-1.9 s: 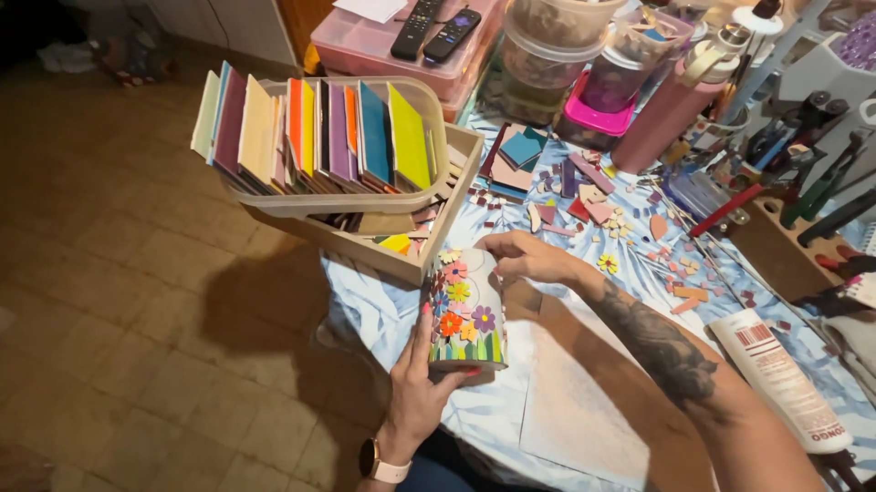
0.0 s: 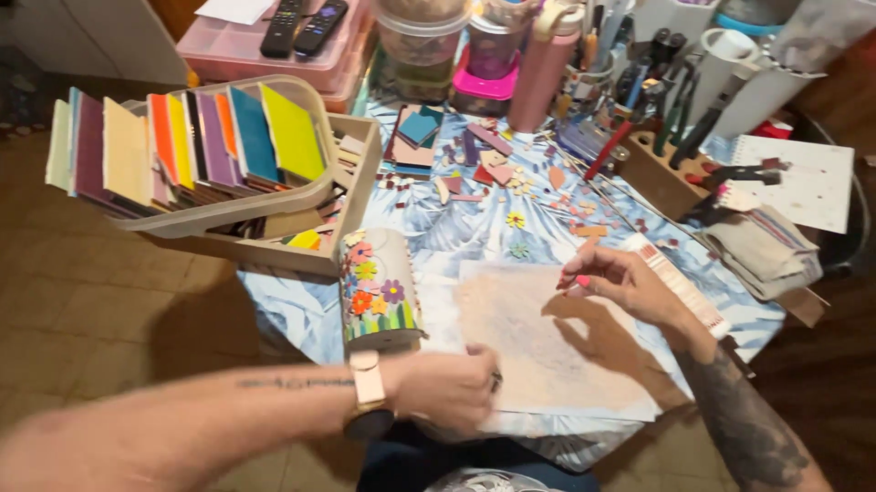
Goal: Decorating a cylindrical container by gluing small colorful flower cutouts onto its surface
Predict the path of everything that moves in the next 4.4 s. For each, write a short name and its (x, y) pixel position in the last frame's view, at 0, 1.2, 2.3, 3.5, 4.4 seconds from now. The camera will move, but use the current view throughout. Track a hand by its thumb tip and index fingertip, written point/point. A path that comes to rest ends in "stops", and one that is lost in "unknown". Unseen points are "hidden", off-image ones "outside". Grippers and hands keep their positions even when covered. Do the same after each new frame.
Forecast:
small pink mosaic piece: (563, 288) hidden (558, 307) (561, 358) hidden
left hand: (485, 405)/(479, 400) (514, 388)/(526, 374) (540, 357)/(553, 351) (555, 375)/(553, 363) (563, 356)/(560, 353)
right hand: (576, 284)/(565, 276) (517, 221)/(517, 217) (555, 304)/(563, 294) (563, 357)/(554, 363) (569, 365)/(555, 381)

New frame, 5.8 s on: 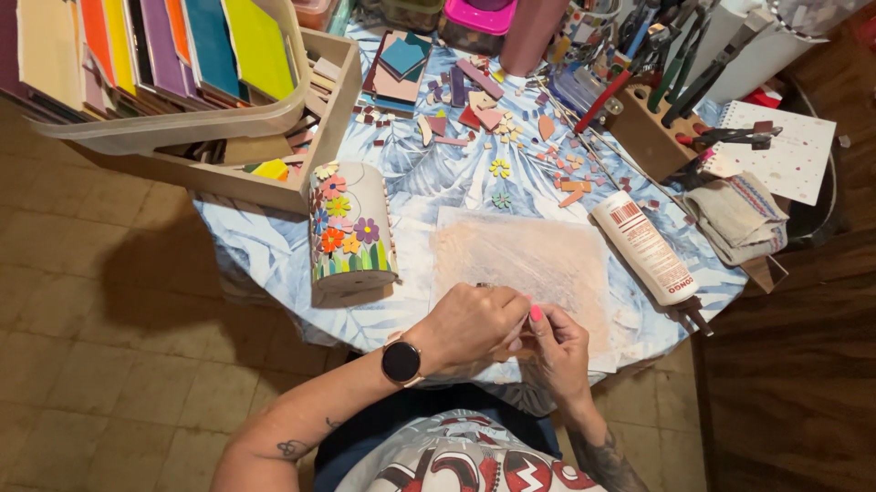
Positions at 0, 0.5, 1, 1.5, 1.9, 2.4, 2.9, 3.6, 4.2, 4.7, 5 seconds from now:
small pink mosaic piece: (528, 310) (516, 312) (509, 310) (509, 311) (522, 334) hidden hidden hidden hidden (497, 314) (495, 313)
left hand: (521, 322)/(517, 311) (508, 324)/(507, 312) (507, 324)/(503, 315) (506, 324)/(504, 316) (489, 392)/(487, 346) (482, 404)/(485, 347) (478, 407)/(484, 346) (476, 413)/(484, 347) (493, 377)/(485, 330) (488, 329)/(495, 307) (485, 328)/(491, 310)
right hand: (527, 310)/(512, 318) (525, 307)/(508, 332) (514, 307)/(505, 332) (516, 309)/(507, 335) (525, 331)/(539, 340) (454, 251)/(463, 255) (464, 282)/(476, 289) (466, 292)/(479, 295) (564, 312)/(575, 317) (500, 315)/(502, 341) (499, 316)/(499, 338)

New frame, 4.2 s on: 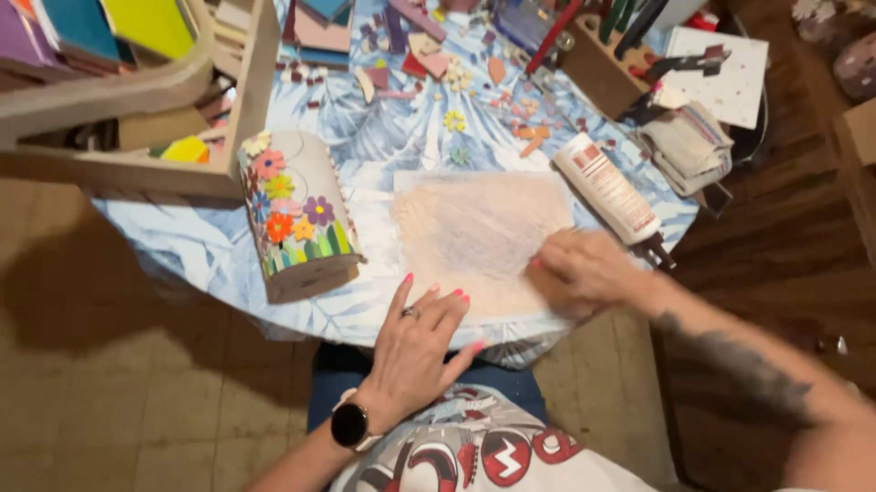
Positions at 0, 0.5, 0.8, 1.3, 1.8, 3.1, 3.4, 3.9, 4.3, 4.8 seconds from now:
left hand: (483, 346)/(469, 300) (474, 300)/(480, 277) (470, 299)/(475, 279) (471, 358)/(463, 309) (467, 371)/(459, 310) (471, 307)/(477, 282) (472, 306)/(478, 286) (466, 348)/(459, 303) (465, 354)/(453, 302) (465, 360)/(453, 302)
right hand: (544, 268)/(554, 271) (485, 283)/(488, 308) (484, 284)/(485, 305) (489, 293)/(499, 302) (512, 303)/(518, 308) (485, 292)/(487, 310) (484, 292)/(493, 310) (449, 271)/(459, 275) (490, 301)/(502, 303) (429, 259)/(442, 264)

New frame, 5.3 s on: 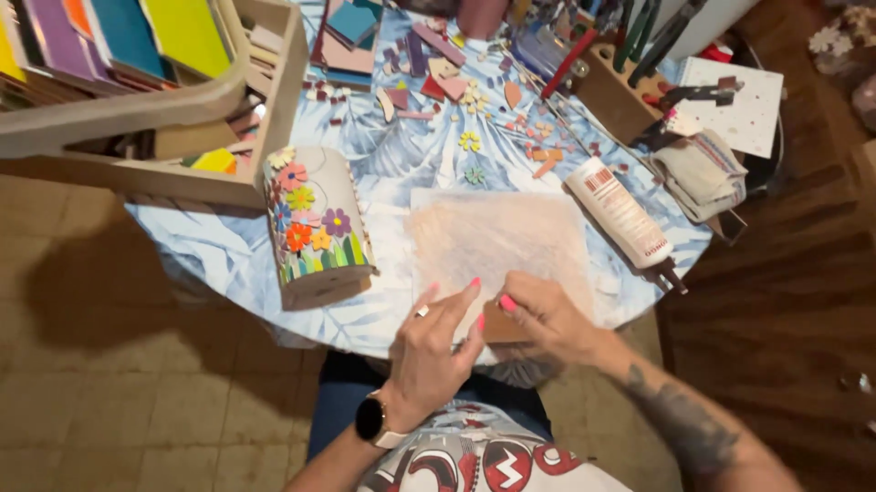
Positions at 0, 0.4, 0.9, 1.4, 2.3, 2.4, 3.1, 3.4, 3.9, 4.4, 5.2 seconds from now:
left hand: (479, 321)/(479, 281) (485, 311)/(493, 289) (493, 331)/(491, 302) (473, 363)/(473, 316) (491, 374)/(475, 313) (491, 355)/(477, 304) (492, 310)/(496, 289) (497, 320)/(497, 295) (479, 362)/(470, 313) (489, 330)/(484, 292) (497, 310)/(504, 291)
right hand: (505, 301)/(511, 313) (500, 299)/(508, 317) (507, 305)/(519, 318) (430, 239)/(442, 246) (552, 309)/(559, 307) (566, 288)/(566, 289) (503, 293)/(504, 315) (510, 300)/(513, 315) (433, 243)/(439, 248) (552, 285)/(549, 288) (509, 297)/(506, 316)

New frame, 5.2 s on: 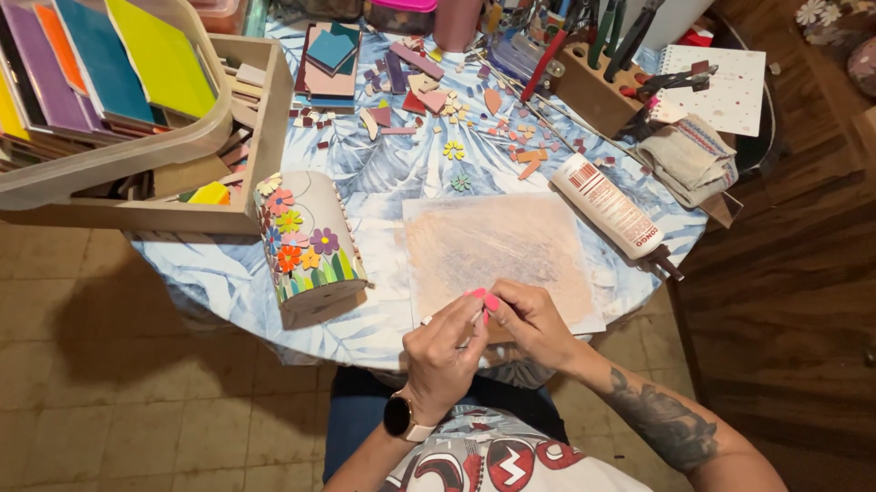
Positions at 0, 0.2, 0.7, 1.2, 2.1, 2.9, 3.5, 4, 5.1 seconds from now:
small pink mosaic piece: (486, 297) (504, 303) hidden hidden (450, 278) (488, 295) (485, 299) (485, 294) (498, 303)
left hand: (480, 315)/(484, 296) (487, 337)/(478, 305) (478, 374)/(465, 326) (480, 384)/(465, 325) (479, 366)/(460, 318) (481, 309)/(484, 291) (481, 316)/(488, 294) (476, 309)/(482, 288) (486, 333)/(480, 302)
right hand: (490, 302)/(492, 320) (506, 305)/(516, 317) (416, 251)/(427, 255) (439, 279)/(454, 277) (454, 278)/(462, 278) (493, 288)/(492, 314) (487, 304)/(487, 323) (489, 295)/(494, 321) (502, 308)/(505, 323)

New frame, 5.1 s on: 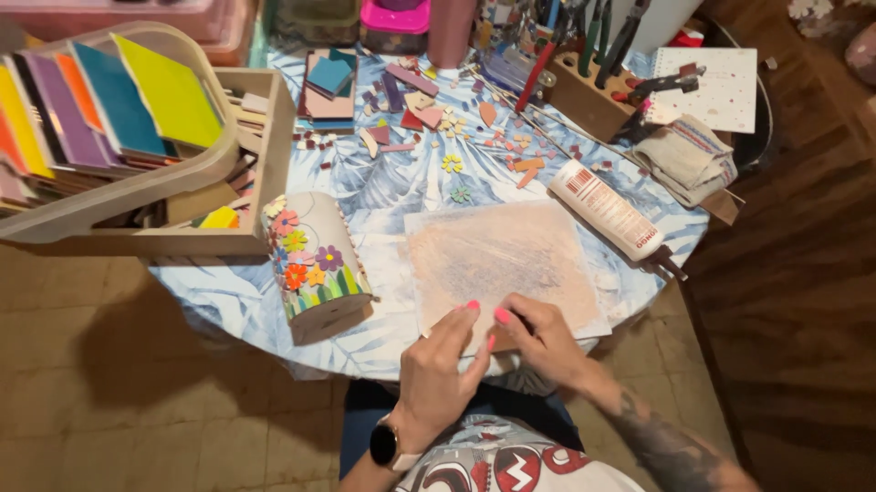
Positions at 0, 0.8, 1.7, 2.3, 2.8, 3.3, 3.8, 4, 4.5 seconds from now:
small pink mosaic piece: (497, 312) hidden hidden (450, 292) (451, 298) hidden hidden hidden (477, 287)
left hand: (486, 342)/(478, 312) (483, 387)/(467, 334) (479, 366)/(463, 318) (448, 311)/(447, 287) (451, 319)/(455, 294) (472, 379)/(464, 336) (471, 380)/(463, 334) (473, 364)/(463, 323) (470, 312)/(476, 277)
right hand: (501, 317)/(505, 331) (500, 321)/(514, 322) (525, 277)/(526, 274) (455, 291)/(455, 311) (459, 302)/(461, 320) (485, 313)/(492, 317) (512, 332)/(520, 330) (546, 286)/(546, 284) (478, 294)/(484, 316)

